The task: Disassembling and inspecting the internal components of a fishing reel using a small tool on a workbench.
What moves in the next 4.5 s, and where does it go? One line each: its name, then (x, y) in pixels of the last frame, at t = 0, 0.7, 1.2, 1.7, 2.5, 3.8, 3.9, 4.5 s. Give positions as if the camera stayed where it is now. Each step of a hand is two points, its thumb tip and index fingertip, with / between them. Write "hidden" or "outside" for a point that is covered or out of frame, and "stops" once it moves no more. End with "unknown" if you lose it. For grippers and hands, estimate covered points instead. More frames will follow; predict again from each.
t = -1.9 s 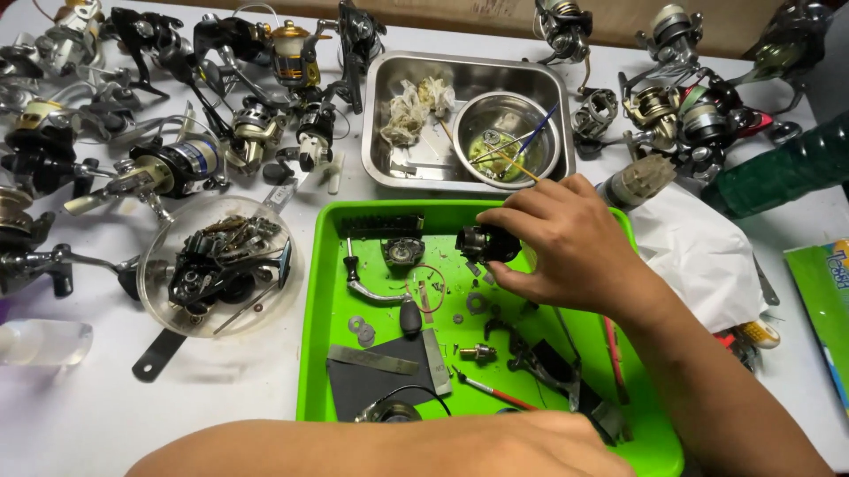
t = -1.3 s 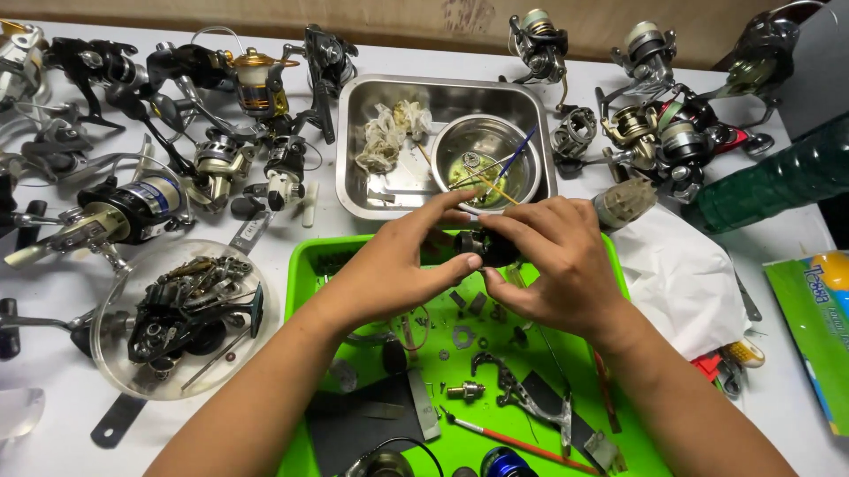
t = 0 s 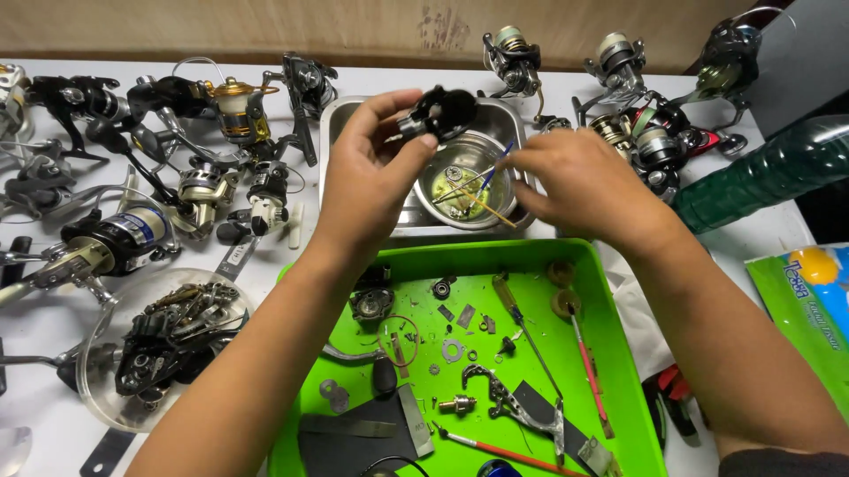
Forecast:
black fishing reel body housing: (440, 115) (449, 141) (448, 145) (451, 153) (456, 169) (445, 161) stops
small blue-handled brush: (495, 170) (513, 165) (496, 172) (499, 184) (509, 177) (506, 185) (503, 186) (516, 171)
left hand: (430, 137)/(415, 94) (438, 162)/(436, 124) (432, 166)/(431, 126) (436, 162)/(431, 140) (446, 175)/(443, 151) (441, 170)/(436, 144) stops
right hand: (516, 189)/(505, 177) (518, 165)/(522, 154) (489, 180)/(492, 173) (492, 190)/(489, 184) (511, 172)/(503, 169) (516, 176)/(511, 174) (508, 180)/(504, 177) (518, 170)/(507, 168)

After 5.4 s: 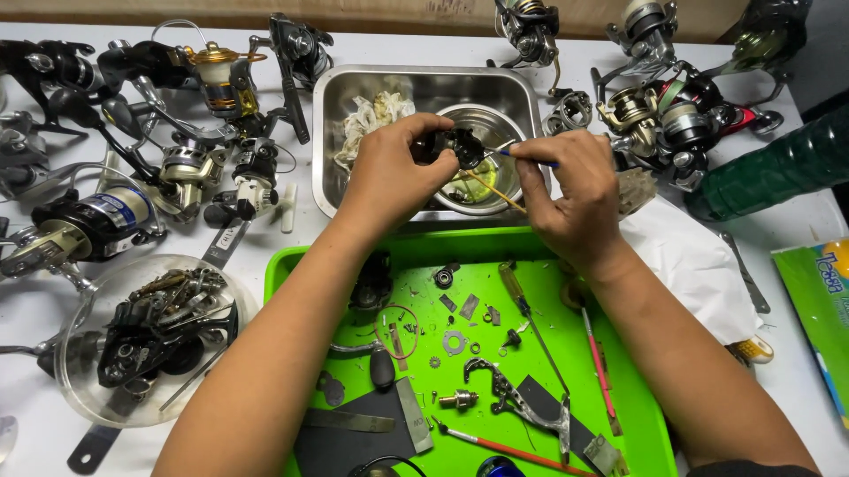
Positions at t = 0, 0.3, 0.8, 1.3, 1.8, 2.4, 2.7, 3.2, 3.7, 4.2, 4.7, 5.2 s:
small blue-handled brush: (516, 155) (514, 158) (512, 169) (512, 155) (530, 148) (510, 175) (534, 154) (515, 163) stops
left hand: (449, 154)/(450, 126) (450, 154)/(452, 123) (448, 155)/(449, 126) (448, 153)/(449, 125) (442, 147)/(441, 115) (440, 142)/(439, 109) (448, 148)/(443, 124) (457, 151)/(453, 132) (459, 154)/(457, 135) (453, 159)/(456, 134) (454, 158)/(457, 128) (451, 151)/(448, 127)
right hand: (518, 160)/(510, 160) (516, 161)/(507, 160) (511, 167)/(504, 167) (511, 159)/(502, 157) (530, 147)/(520, 146) (517, 166)/(515, 162) (538, 152)/(531, 150) (519, 164)/(512, 160) stops

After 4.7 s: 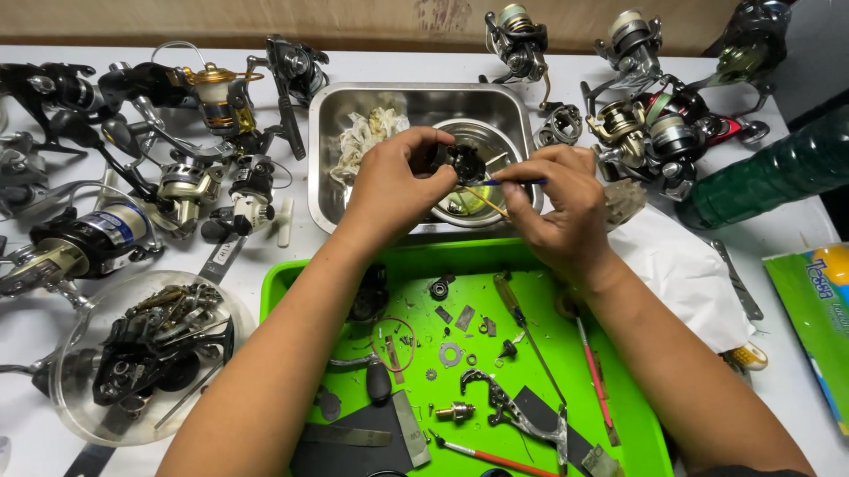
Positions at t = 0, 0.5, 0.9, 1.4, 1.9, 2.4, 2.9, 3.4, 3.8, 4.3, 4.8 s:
black fishing reel body housing: (459, 162) (454, 161) (451, 159) (437, 154) (445, 158) (453, 160) (456, 162) (456, 160) (456, 158) (453, 161) (454, 166)
small blue-handled brush: (504, 182) (503, 177) (505, 169) (504, 184) (525, 161) (508, 175) (507, 176) (512, 169) (498, 175) stops
left hand: (448, 170)/(450, 141) (444, 164)/(442, 140) (444, 165)/(440, 138) (435, 152)/(427, 127) (436, 156)/(432, 131) (441, 164)/(441, 136) (441, 167)/(442, 139) (441, 169)/(442, 140) (438, 167)/(440, 141) stops
right hand: (508, 179)/(502, 175) (509, 174)/(501, 174) (509, 168)/(501, 167) (509, 176)/(506, 176) (532, 158)/(524, 156) (513, 168)/(506, 164) (512, 170)/(504, 167) (512, 168)/(504, 167) (504, 171)/(496, 166) stops

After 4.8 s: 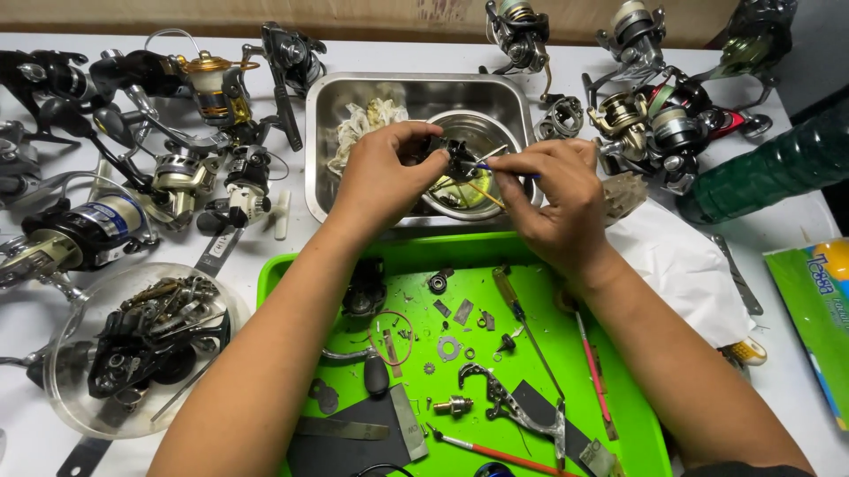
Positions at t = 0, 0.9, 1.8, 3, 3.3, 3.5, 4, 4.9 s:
small blue-handled brush: (494, 167) (521, 151) (505, 161) (498, 166) (505, 156) (500, 162) (498, 161) (484, 166)
right hand: (501, 168)/(494, 165) (524, 151)/(515, 151) (508, 162)/(502, 157) (502, 161)/(495, 157) (505, 159)/(495, 157) (501, 164)/(493, 160) (499, 162)/(493, 157) (485, 173)/(480, 172)

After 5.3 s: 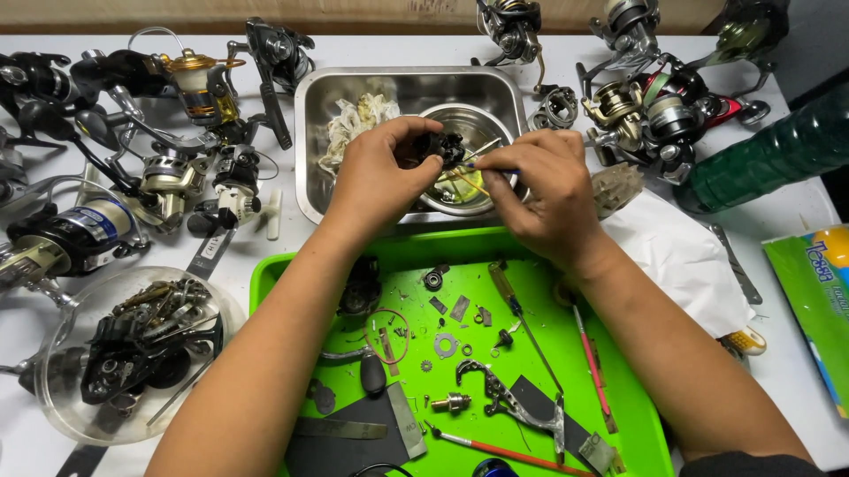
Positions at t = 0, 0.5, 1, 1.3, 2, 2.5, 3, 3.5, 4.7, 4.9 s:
small blue-handled brush: (487, 168) (490, 169) (494, 159) (499, 153) (491, 159) (493, 160) (497, 158) (503, 151) (517, 153) (503, 157)
left hand: (435, 160)/(439, 128) (429, 154)/(433, 120) (440, 155)/(437, 128) (444, 157)/(440, 129) (436, 155)/(435, 128) (432, 155)/(434, 128) (433, 154)/(435, 125) (431, 150)/(430, 122) (427, 171)/(435, 132) (432, 184)/(458, 147)
right hand: (485, 165)/(480, 170) (493, 164)/(492, 165) (501, 156)/(493, 151) (500, 152)/(493, 144) (495, 156)/(488, 150) (489, 158)/(484, 152) (495, 159)/(487, 154) (501, 152)/(493, 147) (515, 147)/(506, 147) (505, 154)/(500, 150)

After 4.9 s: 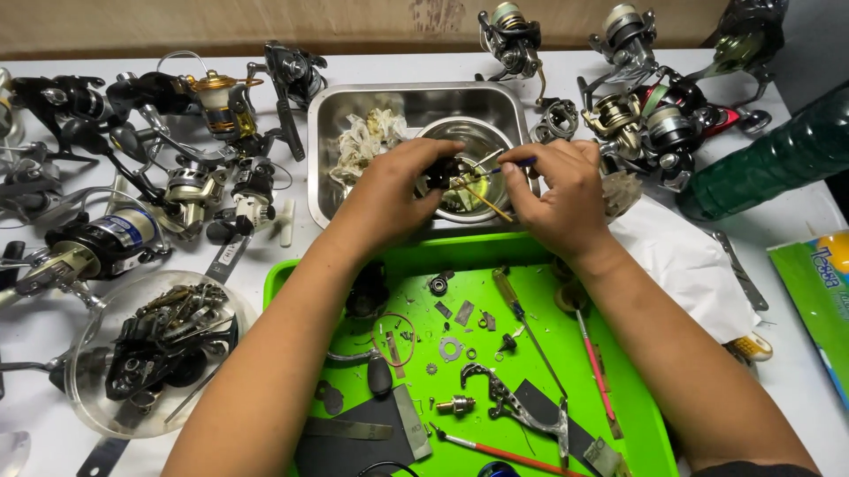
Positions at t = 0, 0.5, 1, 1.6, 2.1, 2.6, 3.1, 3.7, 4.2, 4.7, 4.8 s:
black fishing reel body housing: (440, 172) (440, 169) (451, 157) (453, 158) (454, 162) (453, 160) (455, 158) (456, 165) stops
left hand: (436, 194)/(461, 157) (438, 191)/(459, 130) (435, 168)/(433, 134) (436, 169)/(440, 139) (432, 166)/(439, 138) (432, 163)/(442, 137) (435, 162)/(447, 135) (439, 163)/(448, 142) stops

